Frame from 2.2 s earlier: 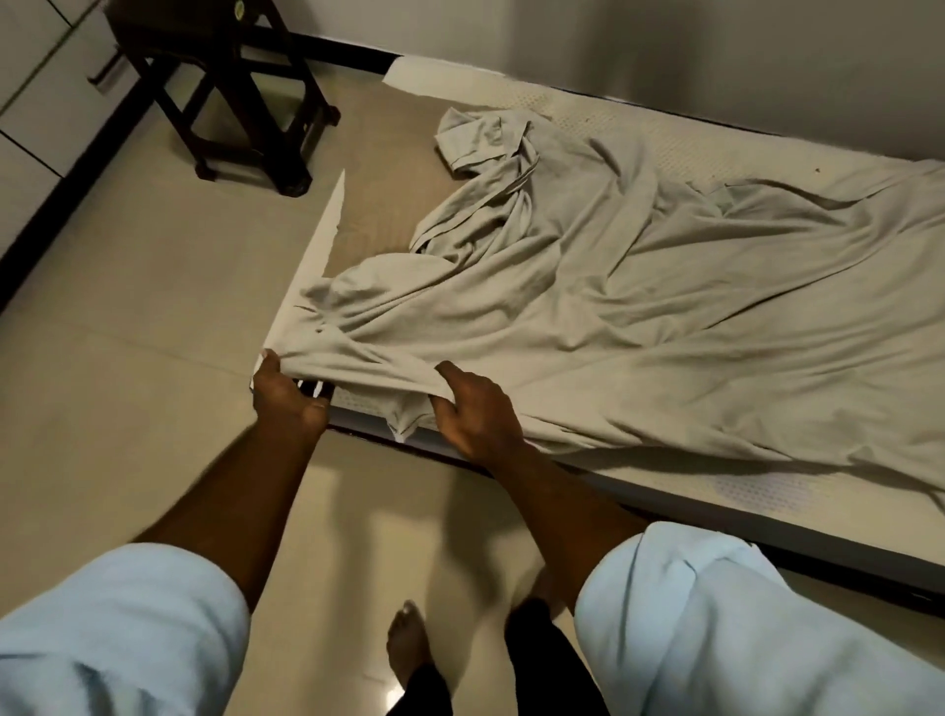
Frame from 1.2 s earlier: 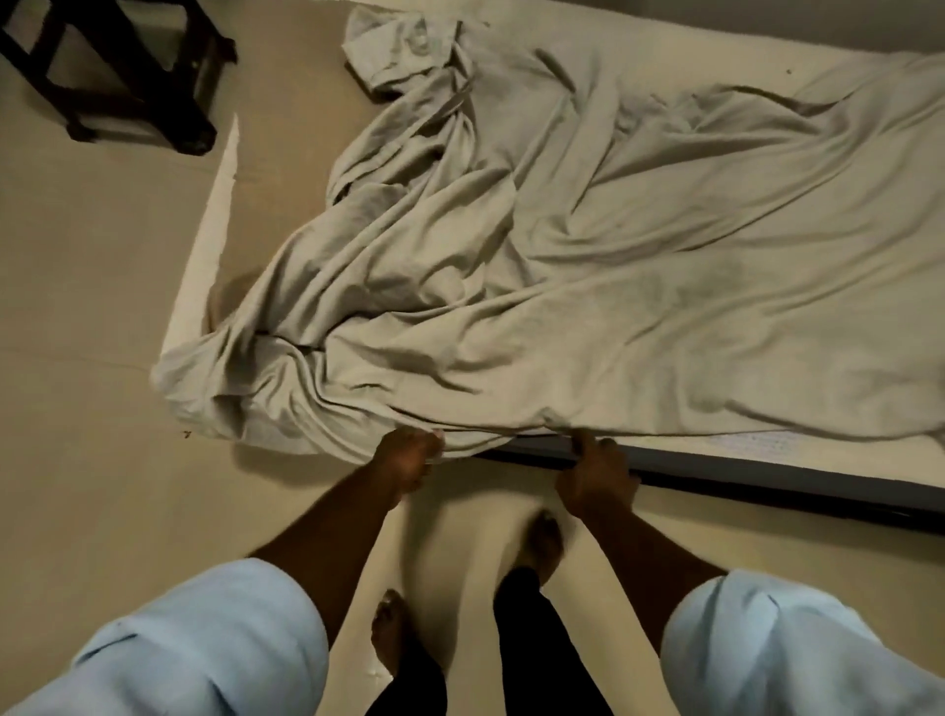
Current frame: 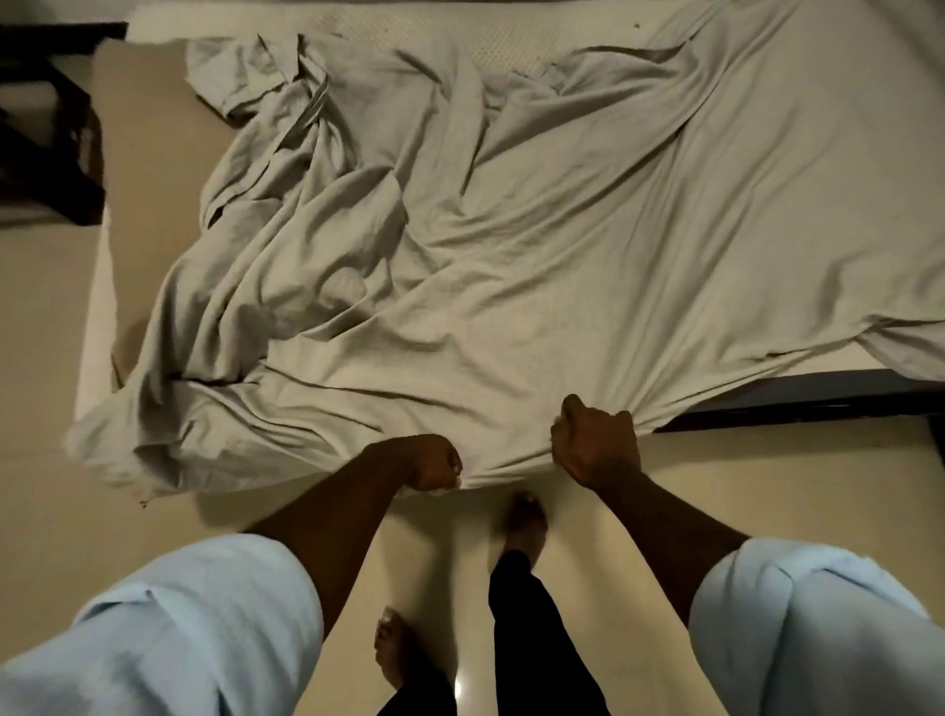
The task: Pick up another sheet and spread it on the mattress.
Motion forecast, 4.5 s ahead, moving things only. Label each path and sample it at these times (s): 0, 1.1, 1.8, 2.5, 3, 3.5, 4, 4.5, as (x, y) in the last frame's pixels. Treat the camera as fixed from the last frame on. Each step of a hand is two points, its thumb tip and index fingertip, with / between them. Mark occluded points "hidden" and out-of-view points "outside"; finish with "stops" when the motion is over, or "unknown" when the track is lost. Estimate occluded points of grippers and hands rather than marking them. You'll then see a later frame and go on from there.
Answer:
light grey bed sheet: (561, 266) (673, 212) stops
tan pillow: (160, 177) (160, 177) (178, 165) (12, 22) outside (314, 55) (478, 210) (481, 243)
left hand: (455, 482)/(441, 488) (213, 233)/(201, 239) (172, 201)/(156, 226) outside outside outside (406, 151)/(389, 167) (400, 229)/(373, 246)
right hand: (563, 425)/(573, 428) (314, 244)/(308, 236) (192, 208)/(220, 180) (95, 120)/(150, 118) (125, 27)/(155, 29) outside/(443, 25) (559, 139)/(566, 166) (531, 207)/(578, 212)

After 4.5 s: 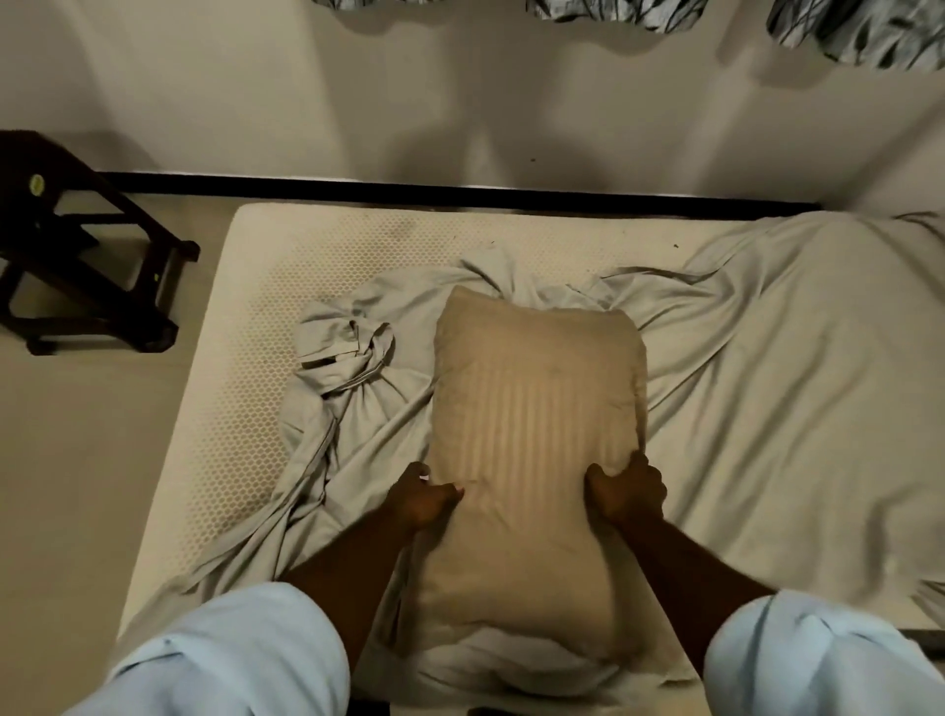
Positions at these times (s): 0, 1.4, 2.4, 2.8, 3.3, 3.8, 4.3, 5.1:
light grey bed sheet: (701, 443) (701, 443) (701, 443) (701, 443) (701, 443) (386, 439) (338, 352) (321, 285)
tan pillow: (534, 465) (561, 466) stops
left hand: (469, 486)/(436, 478) outside outside (109, 228)/(92, 220) (245, 258)/(234, 248) (273, 276)/(265, 275) (289, 229)/(282, 257) (259, 138)/(259, 147)
right hand: (591, 464)/(633, 461) outside/(123, 572) outside/(22, 346) (165, 273)/(212, 280) (273, 299)/(303, 313) (304, 325)/(318, 334) (225, 225)/(226, 234) (216, 213)/(268, 223)

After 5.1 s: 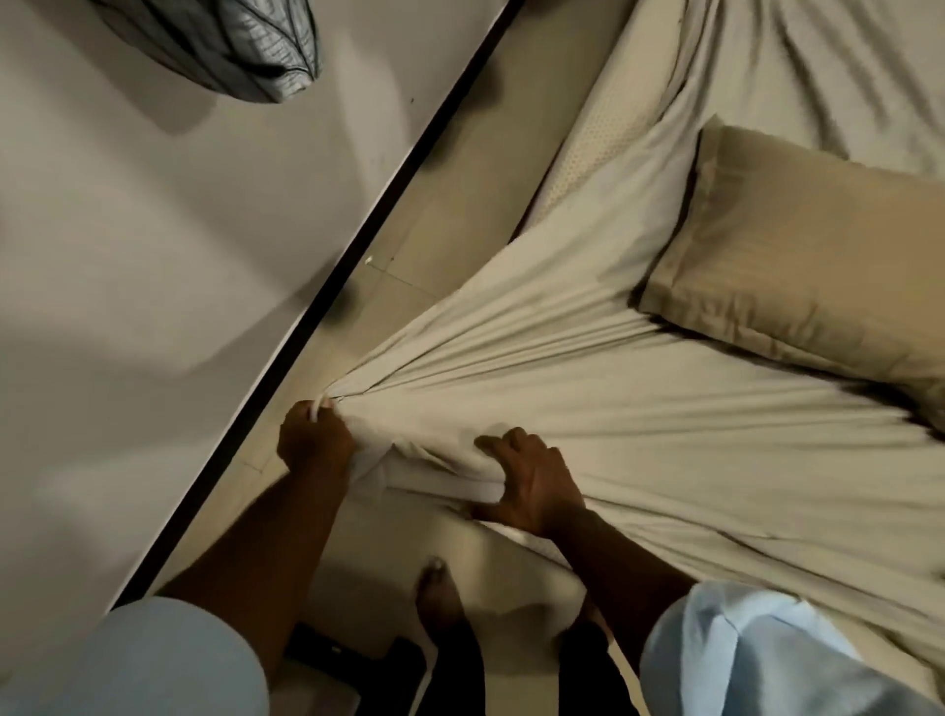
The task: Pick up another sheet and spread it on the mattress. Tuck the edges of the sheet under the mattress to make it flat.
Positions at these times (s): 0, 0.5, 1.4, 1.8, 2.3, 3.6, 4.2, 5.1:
light grey bed sheet: (679, 399) (673, 419) (757, 458) (757, 458) (796, 491) outside (758, 118) (758, 118)
left hand: (323, 400)/(321, 411) (341, 443)/(338, 450) (491, 463)/(471, 451) (747, 575)/(733, 556) (881, 659)/(881, 651) outside outside outside
right hand: (465, 510)/(483, 443) (458, 486)/(445, 457) (568, 533)/(559, 501) (779, 622)/(776, 590) outside outside outside outside

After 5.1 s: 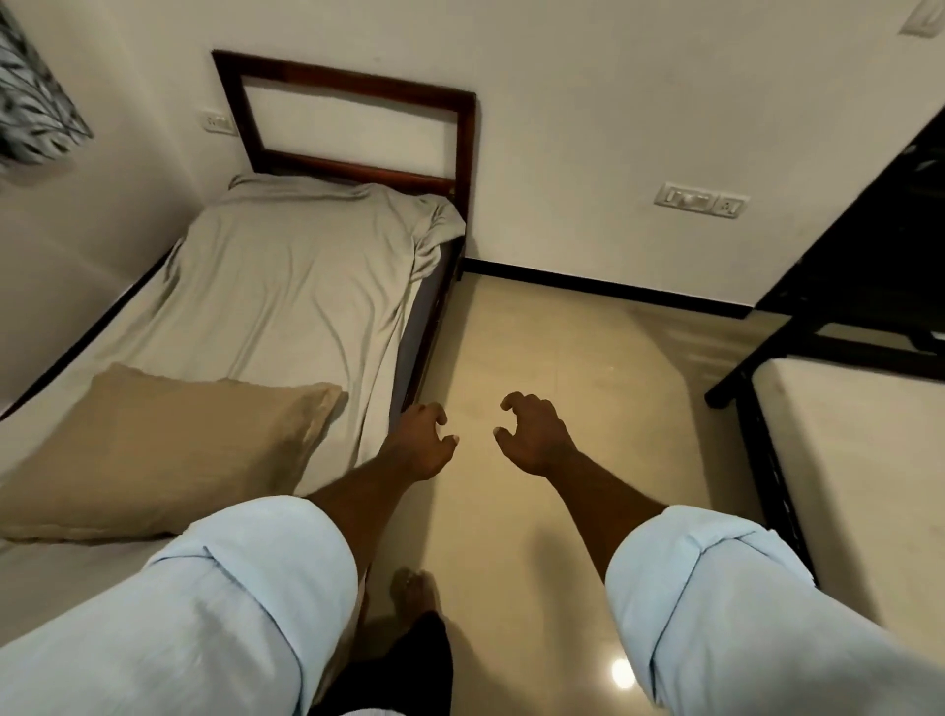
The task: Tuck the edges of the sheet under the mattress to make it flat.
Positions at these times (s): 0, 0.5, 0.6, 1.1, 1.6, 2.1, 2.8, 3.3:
light grey bed sheet: (258, 332) (258, 332) (258, 332) (258, 332) (258, 332) (258, 332) (369, 240) (376, 260)
left hand: (457, 437)/(444, 424) (460, 281)/(448, 278) (464, 255)/(454, 253) (472, 184)/(462, 186) (453, 191)/(445, 196) (444, 241)/(429, 242) (461, 236)/(470, 242) (478, 242)/(472, 255)
right hand: (498, 430)/(507, 407) (496, 271)/(501, 258) (499, 246)/(503, 236) (491, 173)/(488, 173) (463, 178)/(460, 179) (462, 224)/(452, 227) (452, 222)/(444, 222) (470, 231)/(463, 231)

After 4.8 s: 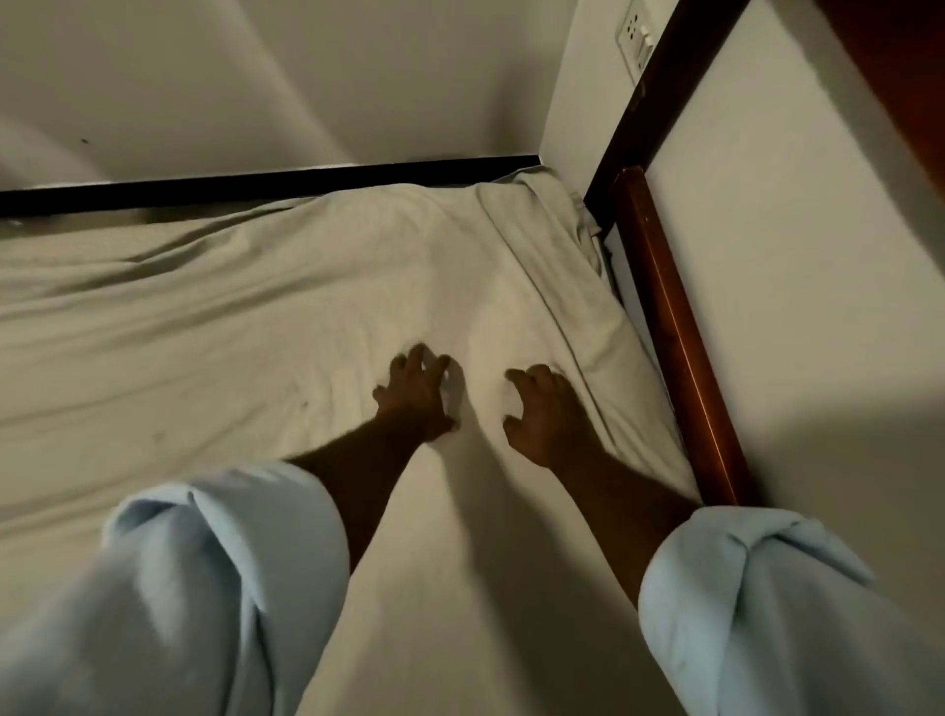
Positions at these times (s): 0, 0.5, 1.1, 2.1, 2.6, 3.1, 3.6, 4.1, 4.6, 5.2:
light grey bed sheet: (281, 369) (310, 310) (331, 301) (372, 331) (383, 442) (445, 566) (516, 638) (544, 653) (545, 634) (551, 611)
left hand: (460, 433)/(446, 361) (462, 387)/(449, 281) (462, 385)/(448, 279) (464, 391)/(451, 317) (587, 640)/(581, 564) outside outside outside outside outside
right hand: (506, 421)/(514, 374) (508, 277)/(529, 245) (578, 170)/(574, 176) (578, 412)/(618, 385) (634, 634)/(667, 614) outside outside outside outside outside

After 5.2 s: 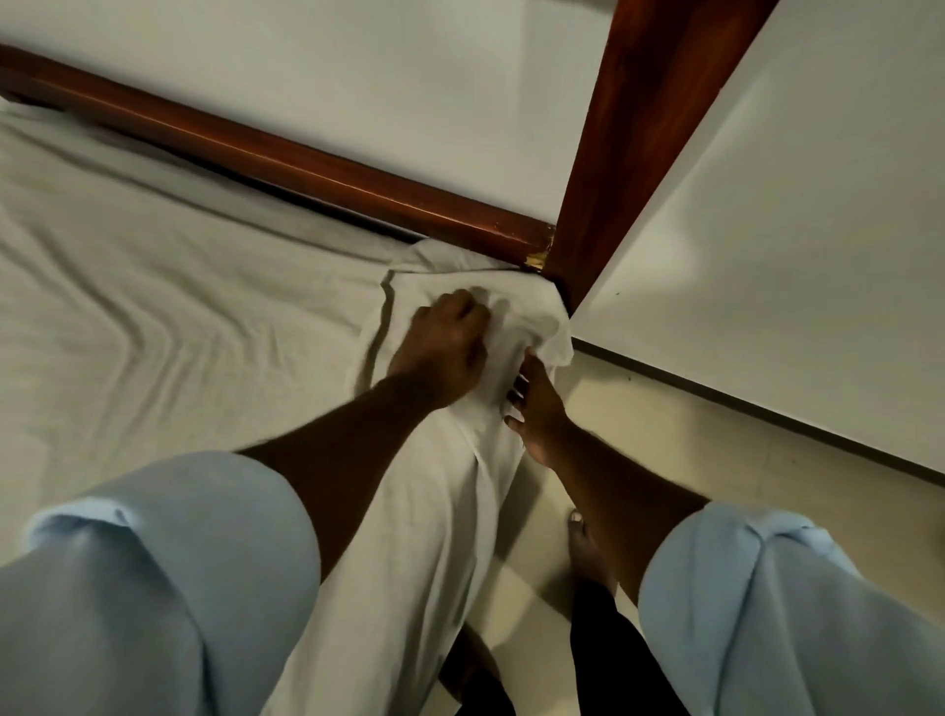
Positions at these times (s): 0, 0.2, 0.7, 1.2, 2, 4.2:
light grey bed sheet: (192, 354) (209, 340) (206, 321) (211, 354) (143, 538) outside
left hand: (477, 343)/(479, 317) (511, 337)/(523, 297) (529, 308)/(524, 275) (525, 347)/(537, 306) (453, 549)/(462, 491) outside
right hand: (528, 352)/(514, 364) (527, 341)/(515, 363) (532, 325)/(500, 335) (519, 348)/(505, 351) (487, 480)/(454, 486) (393, 706)/(364, 700)

